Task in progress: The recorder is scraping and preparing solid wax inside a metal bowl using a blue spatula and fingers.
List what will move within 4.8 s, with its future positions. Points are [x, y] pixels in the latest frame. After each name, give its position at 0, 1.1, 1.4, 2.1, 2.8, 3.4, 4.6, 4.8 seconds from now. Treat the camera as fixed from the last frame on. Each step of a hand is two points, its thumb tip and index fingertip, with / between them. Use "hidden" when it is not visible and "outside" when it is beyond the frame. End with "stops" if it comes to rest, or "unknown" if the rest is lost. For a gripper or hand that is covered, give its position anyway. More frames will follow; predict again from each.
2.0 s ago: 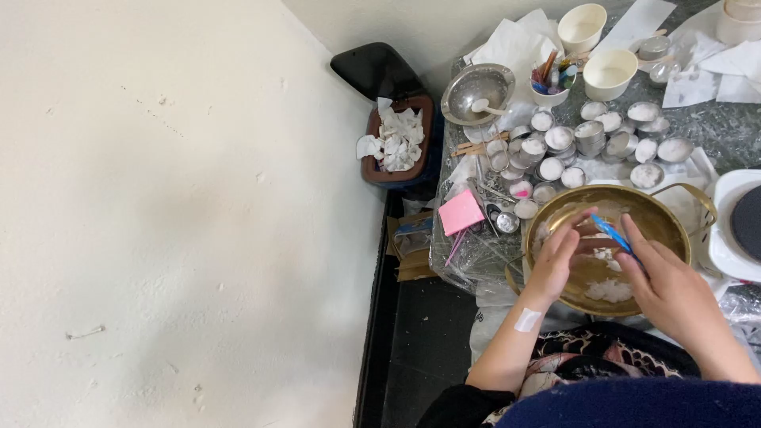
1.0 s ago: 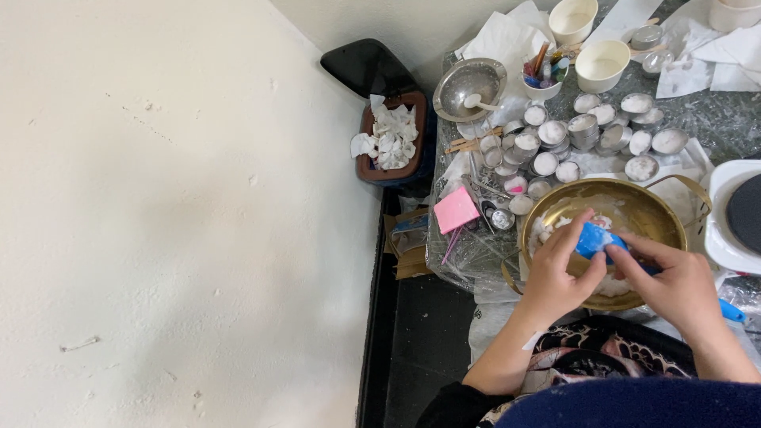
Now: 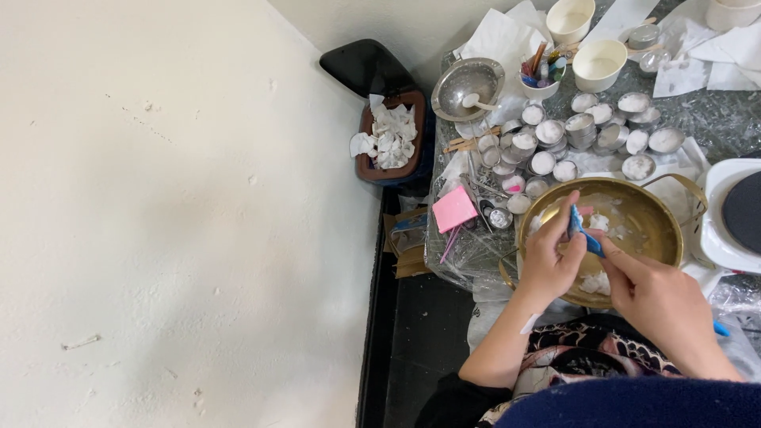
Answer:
blue spatula: [612, 256] [624, 255] [623, 254] [632, 251] [637, 250] [647, 245] stops
white wax pieces: hidden hidden hidden [582, 220] [575, 217] [588, 212] [552, 214] [545, 216]
left hand: [581, 231]/[575, 190] [580, 231]/[570, 203] [575, 232]/[565, 201] [598, 236]/[570, 196] [573, 222]/[570, 223] [592, 238]/[569, 203] [549, 222]/[557, 212] [543, 221]/[556, 207]
right hand: [605, 268]/[598, 240] [622, 267]/[620, 244] [615, 267]/[612, 238] [618, 255]/[625, 229] [620, 254]/[626, 239] [634, 252]/[644, 235] [627, 256]/[637, 240] [633, 253]/[643, 237]

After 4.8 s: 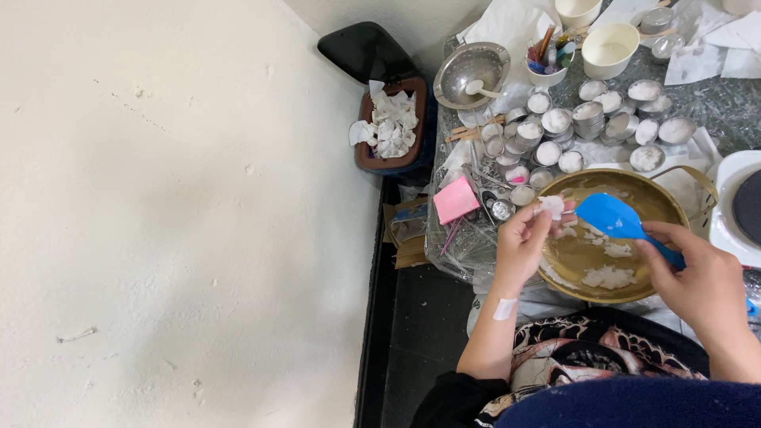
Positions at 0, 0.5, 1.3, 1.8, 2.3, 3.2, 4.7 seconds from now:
blue spatula: [654, 241] [649, 246] [633, 253] [630, 250] [633, 252] [639, 254] [644, 245]
white wax pieces: [552, 207] [573, 222] [573, 222] [573, 222] hidden hidden hidden
left hand: [548, 212]/[561, 198] [604, 235]/[586, 195] [586, 208]/[584, 204] [599, 219]/[585, 198] [584, 209]/[594, 201] [589, 212]/[609, 192] [589, 223]/[605, 193]
right hand: [639, 246]/[650, 230] [649, 245]/[630, 241] [625, 251]/[628, 251] [623, 251]/[623, 252] [626, 253]/[621, 243] [634, 248]/[625, 244] [634, 244]/[631, 250]

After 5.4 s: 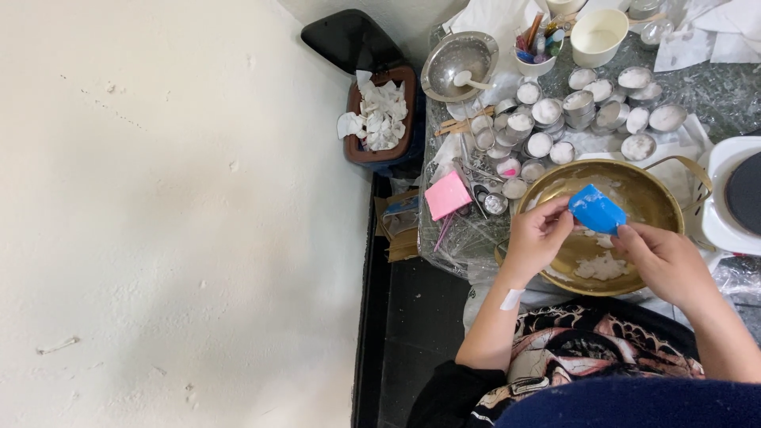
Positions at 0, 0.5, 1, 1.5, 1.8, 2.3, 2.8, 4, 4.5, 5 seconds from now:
right hand: [624, 232]/[617, 240] [616, 232]/[614, 240] [609, 240]/[610, 236] [605, 240]/[612, 244] [606, 237]/[624, 245] [624, 234]/[639, 229] [621, 239]/[630, 211] [620, 245]/[624, 225] [622, 247]/[608, 228] [603, 262]/[607, 251]

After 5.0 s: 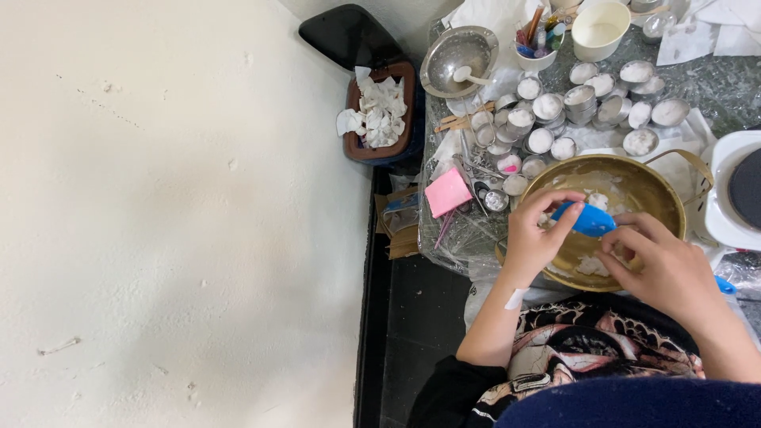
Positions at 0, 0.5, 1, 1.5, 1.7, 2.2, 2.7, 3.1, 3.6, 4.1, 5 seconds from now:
blue spatula: [630, 239] [640, 245] [643, 247] [653, 240] [653, 239] [646, 230] [648, 225] [651, 225] [647, 224] [641, 226] [673, 223]
left hand: [580, 206]/[577, 200] [568, 205]/[569, 193] [575, 216]/[571, 195] [580, 225]/[580, 211] [578, 223]/[578, 209] [565, 224]/[564, 209] [566, 223]/[562, 208] [567, 218]/[558, 207] [568, 214]/[548, 206] [566, 214]/[548, 213] [557, 226]/[556, 213]
right hand: [604, 259]/[609, 248] [606, 250]/[611, 225] [611, 263]/[618, 250] [631, 235]/[636, 224] [638, 227]/[636, 220] [626, 236]/[623, 216] [629, 232]/[629, 212] [637, 234]/[633, 216] [636, 232]/[630, 214] [627, 235]/[625, 215] [673, 234]/[679, 221]

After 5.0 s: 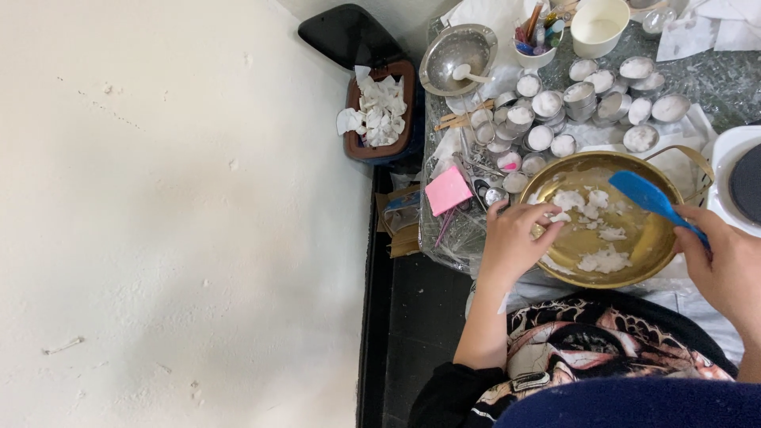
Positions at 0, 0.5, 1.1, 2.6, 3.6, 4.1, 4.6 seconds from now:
blue spatula: [678, 220] [706, 221] [680, 215] [542, 190] [485, 178] stops
left hand: [561, 225]/[560, 212] [557, 215]/[558, 206] [610, 259]/[611, 237] [541, 242]/[546, 242] [499, 207]/[492, 203] [529, 252]/[513, 237] [506, 221]/[512, 218]
right hand: [678, 232]/[683, 218] [716, 232]/[716, 222] [686, 229]/[685, 214] [605, 184]/[585, 157] [607, 158]/[616, 150] [619, 196]/[624, 187] [572, 209]/[560, 187]

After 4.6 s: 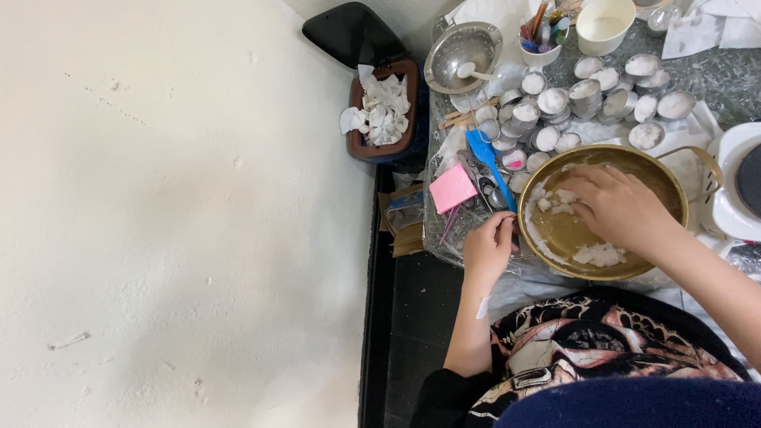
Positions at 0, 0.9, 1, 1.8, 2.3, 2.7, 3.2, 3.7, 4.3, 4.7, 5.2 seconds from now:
right hand: [576, 209]/[564, 186] [550, 194]/[547, 187] [554, 190]/[548, 186] [544, 208]/[555, 186] [543, 205]/[549, 185] [545, 203]/[552, 183] [555, 204]/[561, 186] [554, 196]/[557, 182] [551, 203]/[556, 185] [553, 200]/[560, 189] [572, 204]/[565, 179]

